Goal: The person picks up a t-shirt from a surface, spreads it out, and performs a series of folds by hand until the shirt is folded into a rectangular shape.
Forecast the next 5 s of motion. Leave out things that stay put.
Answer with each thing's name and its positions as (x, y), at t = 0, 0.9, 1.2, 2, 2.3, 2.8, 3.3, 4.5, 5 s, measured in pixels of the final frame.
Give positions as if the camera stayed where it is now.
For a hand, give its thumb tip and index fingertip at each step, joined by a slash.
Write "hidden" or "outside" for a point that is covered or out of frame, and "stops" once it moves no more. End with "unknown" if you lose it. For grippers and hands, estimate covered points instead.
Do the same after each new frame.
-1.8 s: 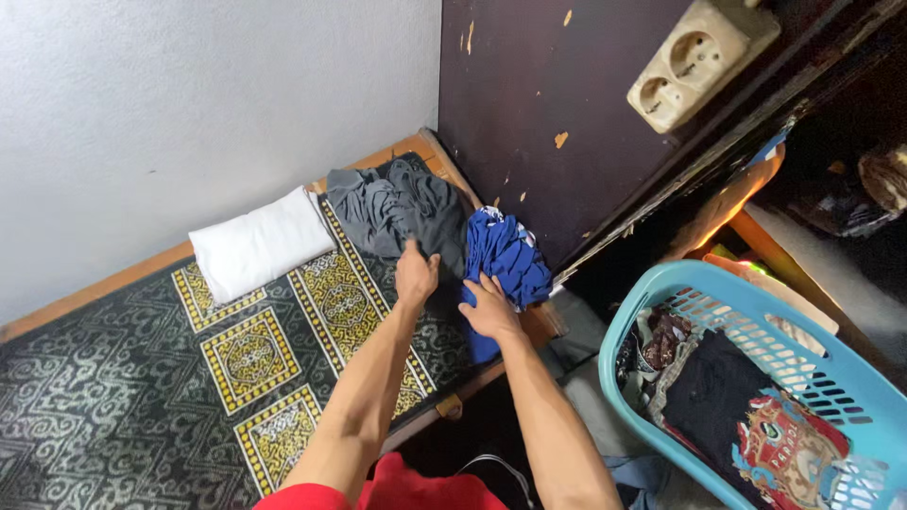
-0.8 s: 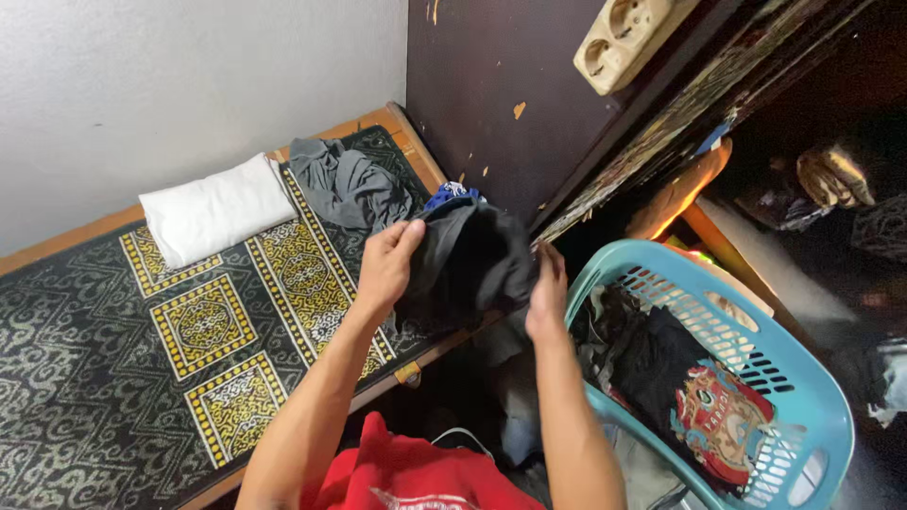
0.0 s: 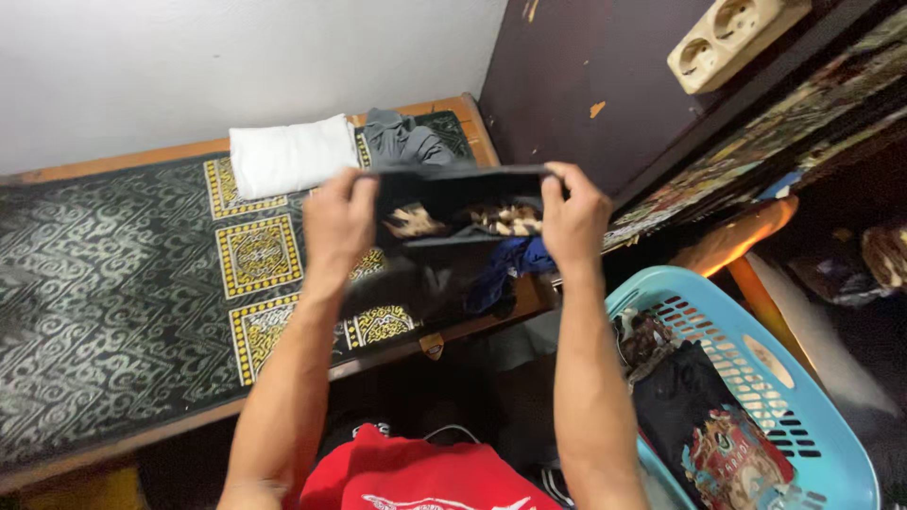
dark gray t-shirt with tan print: (453, 229) (458, 263) (456, 263) (438, 282) (432, 274) (470, 263) (464, 275) (469, 248) (461, 230)
left hand: (369, 177)/(367, 176) (433, 218)/(437, 214) (438, 240)/(438, 221) (458, 250)/(459, 251) (421, 212)/(411, 209) (467, 274)/(436, 239) (447, 260)/(444, 241) (414, 209)/(419, 196) (420, 164)/(432, 166)
right hand: (549, 174)/(549, 161) (515, 203)/(510, 198) (502, 232)/(494, 232) (461, 265)/(453, 256) (479, 259)/(480, 261) (511, 244)/(533, 216) (484, 280)/(488, 275) (550, 192)/(542, 201) (457, 256)/(462, 254)

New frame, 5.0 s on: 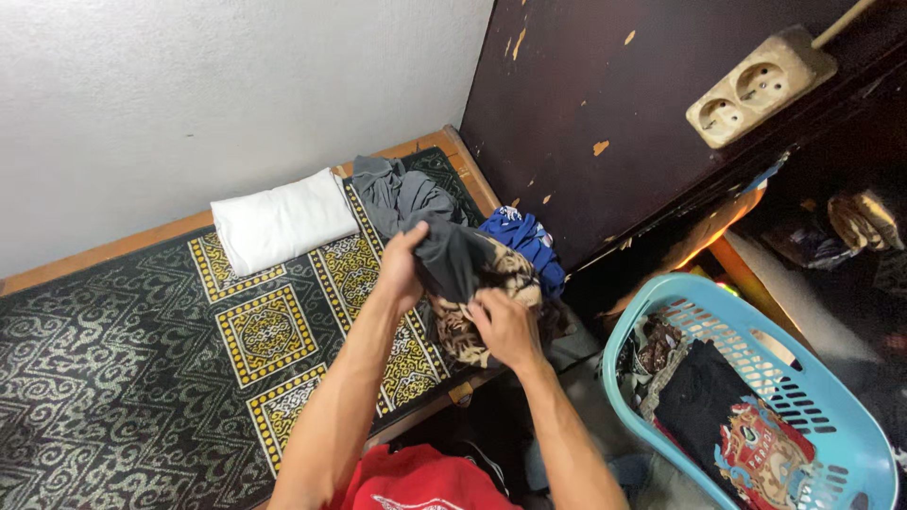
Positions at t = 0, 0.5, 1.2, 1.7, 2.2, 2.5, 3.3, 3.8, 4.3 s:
dark gray t-shirt with tan print: (475, 283) (477, 297) (470, 294) (463, 280) (444, 285) (445, 300) (423, 315) (451, 329) (453, 327)
left hand: (424, 222)/(436, 222) (473, 276)/(471, 251) (401, 226)/(383, 221) (460, 319)/(447, 307) (378, 233)/(368, 229) (436, 336)/(435, 301) (446, 334)/(459, 322) (411, 339)/(405, 325) (449, 284)/(444, 287)
right hand: (472, 309)/(476, 304) (473, 293)/(464, 286) (588, 265)/(596, 246) (482, 312)/(489, 298) (496, 301)/(505, 283) (440, 389)/(438, 379) (475, 288)/(472, 278) (558, 287)/(547, 284) (474, 308)/(484, 282)

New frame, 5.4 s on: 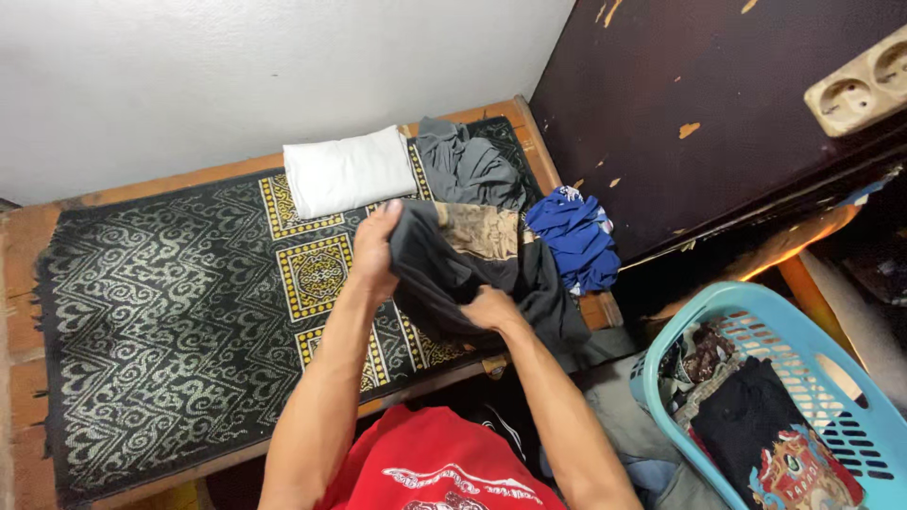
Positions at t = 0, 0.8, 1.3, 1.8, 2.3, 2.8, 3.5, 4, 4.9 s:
dark gray t-shirt with tan print: (475, 276) (475, 261) (477, 254) (483, 257) (494, 275) (496, 247) (469, 268) (450, 268) (461, 291)
left hand: (394, 202)/(414, 207) (399, 198)/(381, 188) (459, 203)/(462, 198) (456, 204)/(444, 176) (417, 270)/(410, 259) (426, 242)/(435, 199) (443, 210)/(446, 199) (405, 297)/(401, 279) (450, 319)/(447, 289)
right hand: (461, 300)/(478, 288) (599, 181)/(589, 188) (562, 198)/(583, 178) (551, 235)/(545, 247) (573, 292)/(588, 279) (564, 241)/(547, 233) (543, 276)/(546, 261) (498, 233)/(494, 227) (508, 322)/(532, 292)

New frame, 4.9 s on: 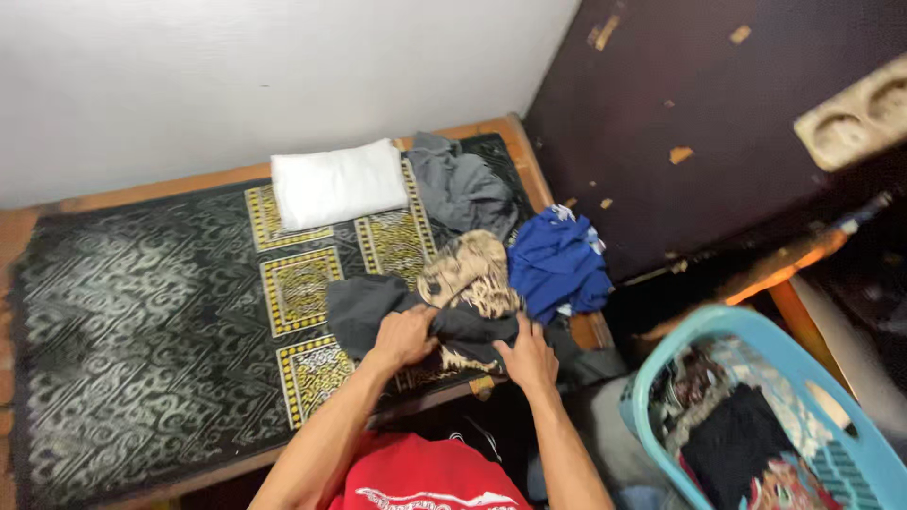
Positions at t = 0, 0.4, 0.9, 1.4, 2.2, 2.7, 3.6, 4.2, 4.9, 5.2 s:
dark gray t-shirt with tan print: (446, 312) (347, 353) (323, 290) (353, 285) (346, 297) (324, 298) (246, 266) (256, 278) (285, 293) (257, 305)
left hand: (433, 340)/(433, 309) (251, 325)/(259, 297) (368, 200)/(385, 185) (359, 258)/(365, 240) (340, 296)/(339, 287) (311, 295)/(310, 284) (58, 244)/(43, 239) (154, 267)/(145, 263) (263, 347)/(270, 334) (39, 371)/(33, 356)
right hand: (494, 345)/(520, 316) (395, 340)/(392, 340) (442, 273)/(457, 268) (472, 261)/(486, 254) (478, 268)/(489, 264) (435, 273)/(444, 257) (247, 183)/(245, 166) (331, 254)/(334, 238) (443, 293)/(455, 277) (461, 277)/(462, 271)

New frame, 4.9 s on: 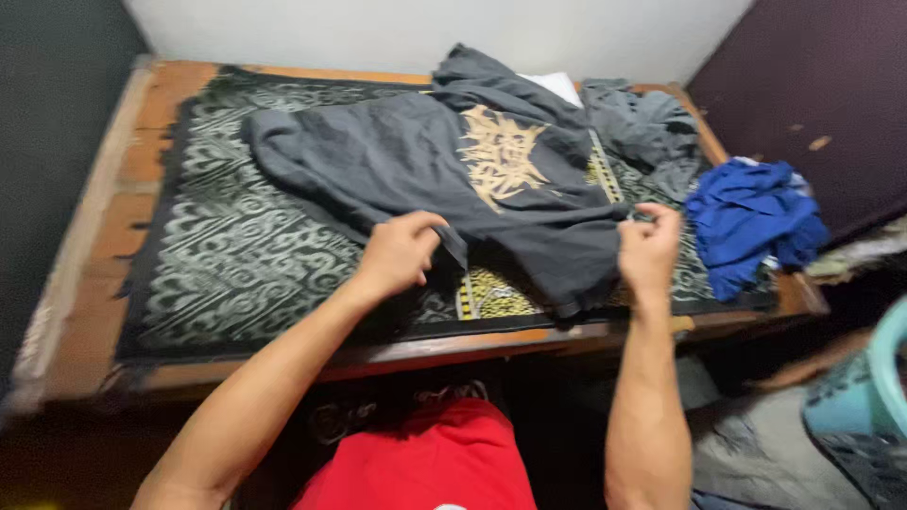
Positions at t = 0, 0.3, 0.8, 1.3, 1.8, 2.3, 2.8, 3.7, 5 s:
dark gray t-shirt with tan print: (461, 184) (451, 173) (424, 237) (407, 243) (409, 256) (425, 245) (509, 230) (497, 251) (489, 256)
left hand: (431, 232)/(438, 222) (219, 181)/(220, 162) (224, 248)/(211, 236) (550, 349)/(544, 325) (577, 341)/(581, 338) (549, 182)/(552, 179) (649, 118)/(656, 103) (349, 192)/(344, 188) (314, 251)/(315, 244)
right hand: (625, 222)/(642, 207) (655, 202)/(657, 196) (638, 286)/(653, 280) (628, 266)/(639, 265) (656, 330)/(664, 329) (628, 301)/(642, 303) (714, 271)/(720, 266) (418, 222)/(422, 214) (484, 194)/(478, 185)

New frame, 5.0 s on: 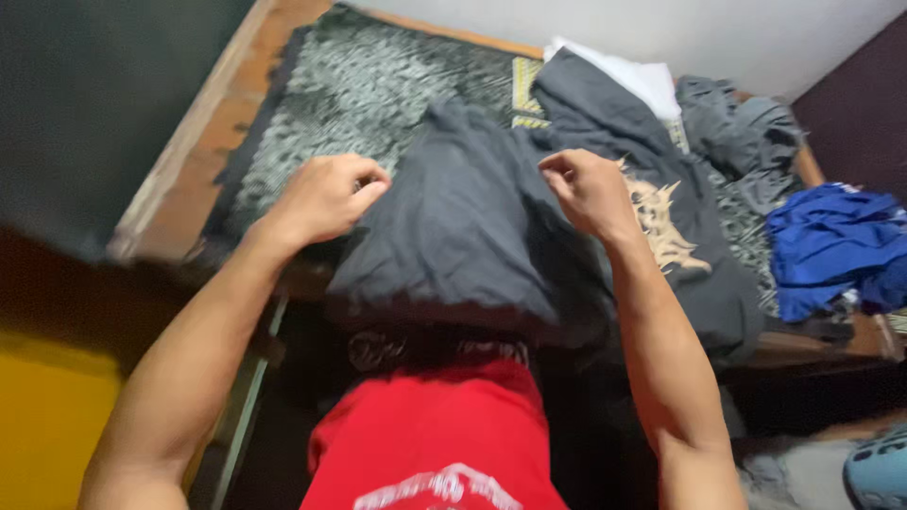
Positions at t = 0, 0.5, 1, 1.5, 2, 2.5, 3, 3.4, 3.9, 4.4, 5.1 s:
dark gray t-shirt with tan print: (539, 234) (546, 249) (544, 236) (533, 241) (538, 241) (542, 248) (555, 254) (532, 250) (544, 240) (542, 230) (533, 245)
left hand: (382, 188)/(383, 184) (514, 128)/(506, 131) (568, 115)/(559, 113) (558, 155)/(547, 146) (561, 157)/(557, 147) (633, 115)/(633, 117) (650, 139)/(682, 111) (499, 136)/(502, 128) (413, 127)/(408, 118) (410, 162)/(406, 150) (340, 139)/(324, 118)
right hand: (547, 176)/(543, 167) (637, 139)/(650, 132) (691, 133)/(695, 131) (638, 174)/(646, 172) (694, 175)/(700, 183) (695, 238)/(690, 234) (724, 217)/(736, 225) (616, 176)/(606, 162) (589, 155)/(591, 153) (600, 146)/(596, 142) (625, 133)/(623, 129)

